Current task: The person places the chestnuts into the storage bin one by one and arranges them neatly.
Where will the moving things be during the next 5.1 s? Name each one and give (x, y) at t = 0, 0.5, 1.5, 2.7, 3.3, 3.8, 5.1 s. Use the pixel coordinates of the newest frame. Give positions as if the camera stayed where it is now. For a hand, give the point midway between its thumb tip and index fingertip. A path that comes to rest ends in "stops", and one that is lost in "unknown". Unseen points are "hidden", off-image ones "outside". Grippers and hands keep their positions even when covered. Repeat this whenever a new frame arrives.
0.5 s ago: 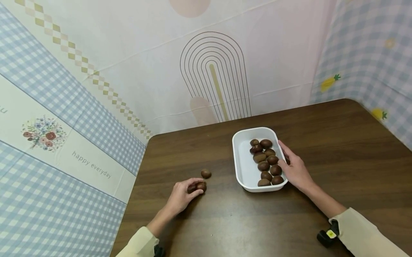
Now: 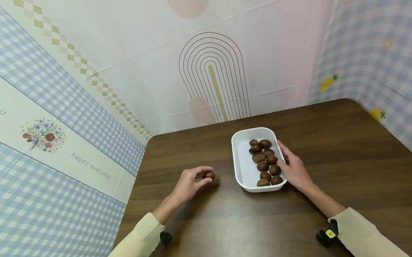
round reddish-brown chestnut: (209, 175) (224, 163) (250, 167) (254, 177) stops
left hand: (214, 175) (229, 163) (256, 167) (262, 176) (254, 160) (227, 146) (206, 170)

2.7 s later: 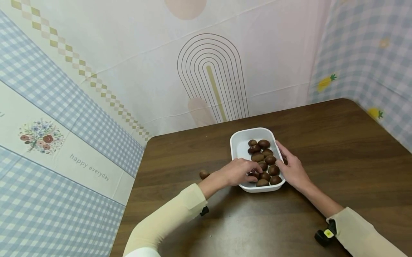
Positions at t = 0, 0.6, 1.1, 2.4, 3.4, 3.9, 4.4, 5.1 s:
dull brown chestnut: (204, 174) (204, 174) (204, 174) (204, 174) (210, 176) (216, 168) (224, 156) (239, 156)
left hand: (261, 176) (252, 160) (226, 147) (205, 171) (213, 176) (219, 168) (228, 156) (242, 155)

